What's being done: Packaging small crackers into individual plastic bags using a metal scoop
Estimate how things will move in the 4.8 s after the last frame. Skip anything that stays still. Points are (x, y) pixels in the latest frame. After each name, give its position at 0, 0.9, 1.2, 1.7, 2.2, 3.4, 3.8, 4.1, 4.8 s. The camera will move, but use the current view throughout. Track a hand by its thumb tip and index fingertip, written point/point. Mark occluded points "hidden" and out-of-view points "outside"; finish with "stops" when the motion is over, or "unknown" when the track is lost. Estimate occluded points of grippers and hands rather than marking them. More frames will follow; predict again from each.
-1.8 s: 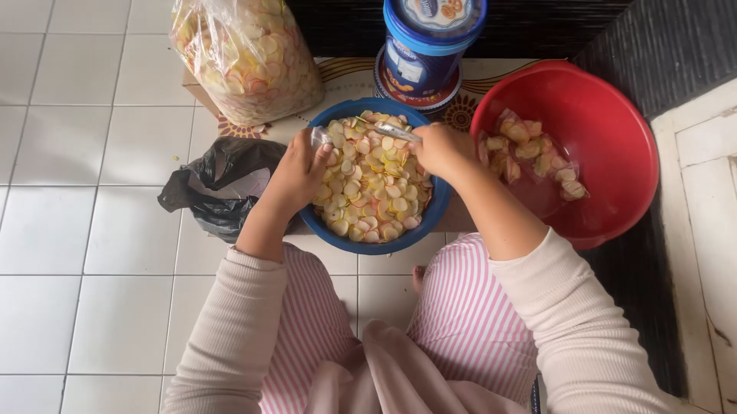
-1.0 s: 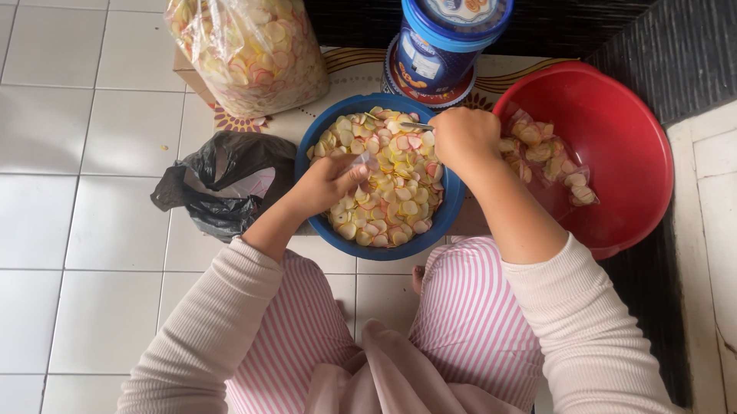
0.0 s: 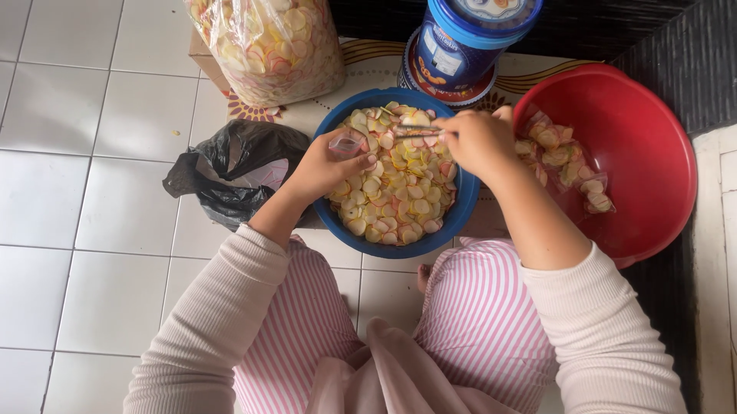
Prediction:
metal tongs: (426, 131) (417, 126) (386, 139) (417, 121) (406, 115) (403, 141) (391, 140) (398, 126) (387, 124)
small clear plastic bag: (347, 146) (343, 152) (350, 154) (338, 147) (338, 150) (324, 140) (326, 141) (333, 152) (343, 158)
left hand: (378, 163)/(372, 153) (367, 168)/(362, 158) (378, 171)/(374, 161) (358, 138)/(361, 146) (358, 156)/(360, 142) (358, 149)/(346, 138) (360, 151)/(348, 138) (360, 166)/(351, 153) (370, 172)/(363, 162)
right hand: (444, 134)/(436, 126) (434, 131)/(427, 122) (401, 144)/(393, 131) (430, 129)/(427, 122) (425, 121)/(426, 128) (418, 147)/(410, 136) (404, 143)/(403, 141) (422, 120)/(406, 122) (410, 122)/(397, 115)

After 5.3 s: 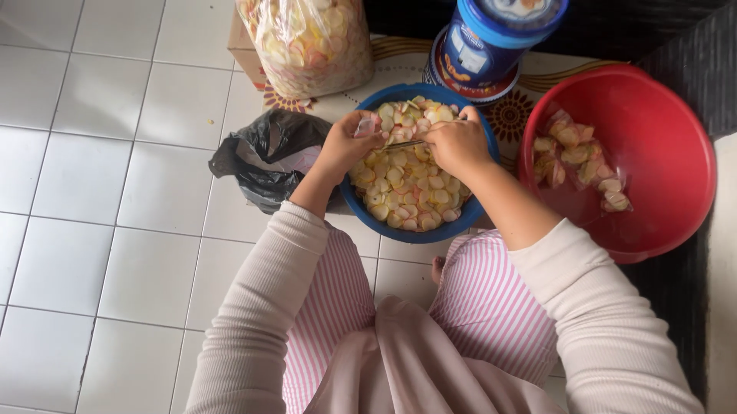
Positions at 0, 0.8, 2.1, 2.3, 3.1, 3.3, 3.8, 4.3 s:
metal tongs: (410, 144) (404, 127) (412, 123) (450, 114) (464, 133) (465, 136) (452, 133) (441, 110)
small clear plastic bag: (366, 128) (374, 138) (375, 138) (381, 139) (381, 130) stops
left hand: (388, 135)/(380, 123) (403, 155)/(392, 143) (404, 153)/(396, 140) (402, 155)/(399, 140) (386, 149)/(399, 119) (395, 147)/(395, 117) stops
right hand: (427, 141)/(429, 144) (422, 129)/(416, 117) (433, 118)/(425, 111) (453, 116)/(447, 107) (478, 138)/(475, 136) (481, 142)/(476, 141) (470, 138)/(467, 142) (457, 119)/(452, 109)

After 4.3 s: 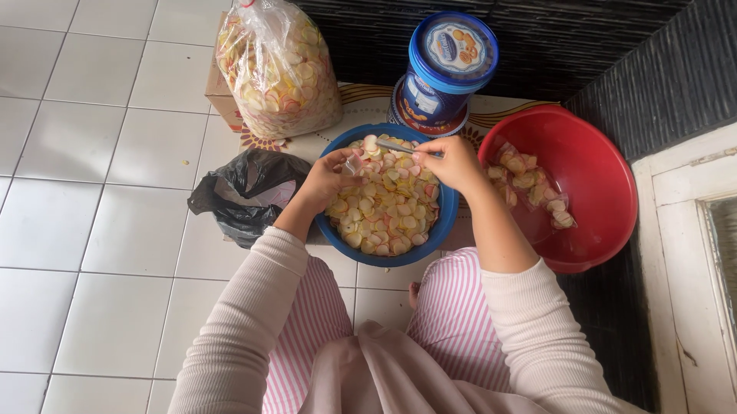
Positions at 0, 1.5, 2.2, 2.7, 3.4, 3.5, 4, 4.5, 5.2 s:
metal tongs: (403, 148) (404, 150) (399, 141) (384, 143) (392, 142) (394, 139) (379, 166) (397, 149) (403, 145)
small clear plastic bag: (354, 166) (338, 157) (344, 160) (348, 160) (342, 161) (340, 161) (349, 166) (341, 160) (344, 159)
left hand: (370, 183)/(361, 152) (363, 167)/(346, 142) (363, 175)/(349, 148) (366, 173)/(353, 147) (360, 173)/(346, 146) (360, 173)/(345, 145) (361, 179)/(360, 148) (361, 173)/(347, 147) (362, 174)/(348, 150)
right hand: (417, 155)/(413, 147) (414, 163)/(412, 151) (416, 149)/(411, 142) (399, 152)/(390, 142) (409, 150)/(402, 145) (410, 148)/(404, 142) (396, 175)/(390, 168) (413, 160)/(405, 148) (413, 154)/(412, 151)

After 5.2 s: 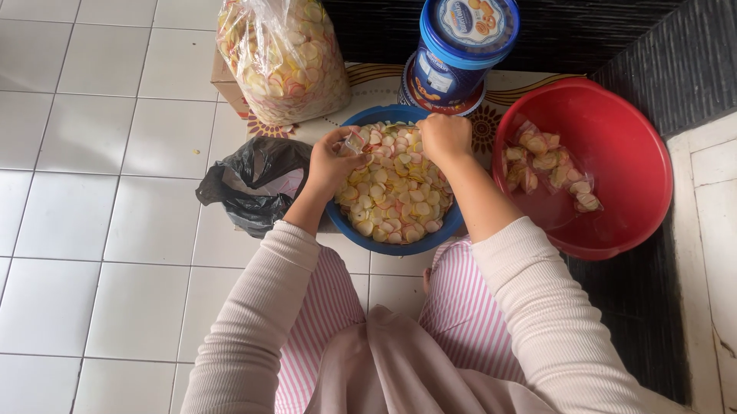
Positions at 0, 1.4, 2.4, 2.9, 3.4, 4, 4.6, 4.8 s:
metal tongs: (412, 128) (407, 139) (379, 141) (410, 141) (396, 141) (402, 146) (394, 130) (396, 134)
small clear plastic bag: (351, 144) (347, 138) (349, 144) (329, 131) (336, 138) (345, 140) (363, 150) (366, 162)
left hand: (370, 160)/(355, 134) (368, 151)/(351, 128) (368, 155)/(351, 127) (347, 133)/(331, 116) (358, 146)/(342, 124) (358, 153)/(348, 124) (373, 171)/(368, 147) (377, 180)/(379, 155)
right hand: (423, 136)/(423, 133) (415, 145)/(406, 139) (397, 149)/(391, 141) (418, 147)/(415, 140) (410, 146)/(406, 142) (415, 150)/(409, 146) (409, 134)/(403, 124) (411, 133)/(405, 126)

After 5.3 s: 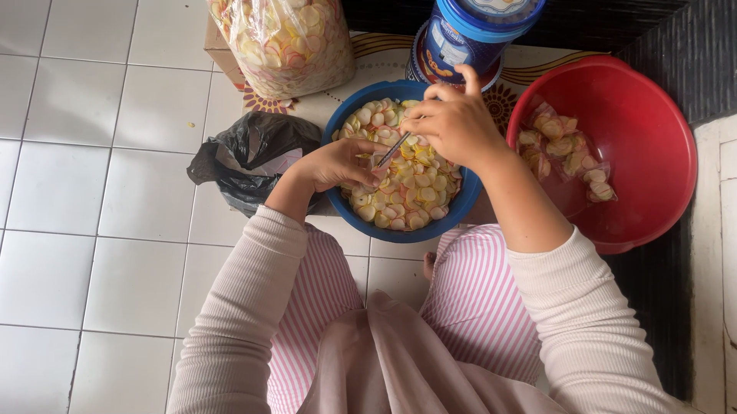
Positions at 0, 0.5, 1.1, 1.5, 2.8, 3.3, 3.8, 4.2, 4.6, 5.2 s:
metal tongs: (395, 147) (420, 115) (409, 118) (412, 121) (390, 167) (391, 155) (418, 109) (419, 114) (412, 115) (411, 109)
small clear plastic bag: (372, 164) (368, 154) (351, 129) (351, 131) (374, 179) (374, 171) (371, 157) (359, 137) (356, 135) (364, 149)
left hand: (377, 184)/(394, 156) (365, 174)/(382, 151) (362, 149)/(360, 112) (359, 152)/(360, 121) (368, 201)/(390, 184) (374, 192)/(387, 168) (372, 182)/(384, 152) (369, 155)/(366, 133) (364, 152)/(361, 133) (365, 169)/(376, 143)
right hand: (414, 131)/(402, 129) (434, 112)/(420, 99) (424, 132)/(422, 137) (432, 131)/(425, 131) (406, 147)/(391, 146) (425, 134)/(399, 136) (444, 101)/(429, 98) (436, 120)/(441, 119) (430, 116)/(438, 122) (427, 103)/(423, 105)

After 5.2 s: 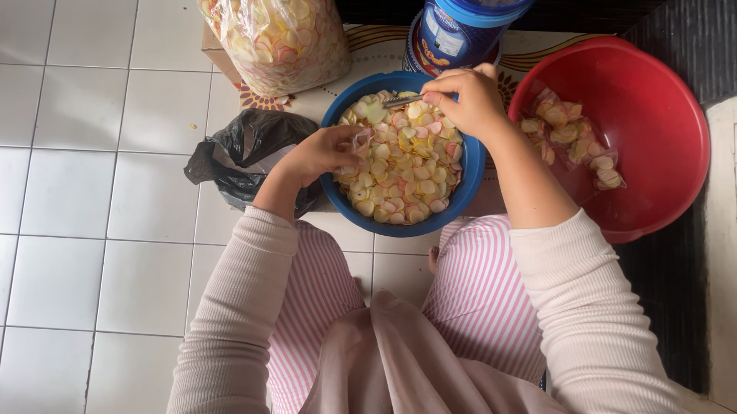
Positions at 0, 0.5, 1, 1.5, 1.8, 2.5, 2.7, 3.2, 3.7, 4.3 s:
metal tongs: (408, 100) (385, 142) (378, 144) (371, 146) (396, 104) (395, 101) (397, 96) (405, 81) (574, 56) (496, 50)
small clear plastic bag: (360, 143) (367, 158) (365, 158) (361, 157) (365, 136) (376, 128) (378, 125) (391, 126) (648, 154) (648, 154)
left hand: (362, 163)/(373, 136) (369, 179)/(384, 155) (367, 182)/(383, 162) (367, 171)/(378, 161) (363, 133)/(382, 131) (372, 116)/(381, 109) (358, 114)/(358, 113) (364, 114)/(361, 107) (349, 109)/(363, 113) (244, 137)/(252, 153)
right hand: (423, 94)/(420, 96) (396, 116)/(394, 123) (402, 113)/(387, 126) (385, 134)/(387, 135) (416, 104)/(409, 94) (381, 118)/(384, 114) (385, 116)/(387, 114) (386, 115)/(391, 109) (531, 58)/(529, 69) (457, 75)/(465, 83)

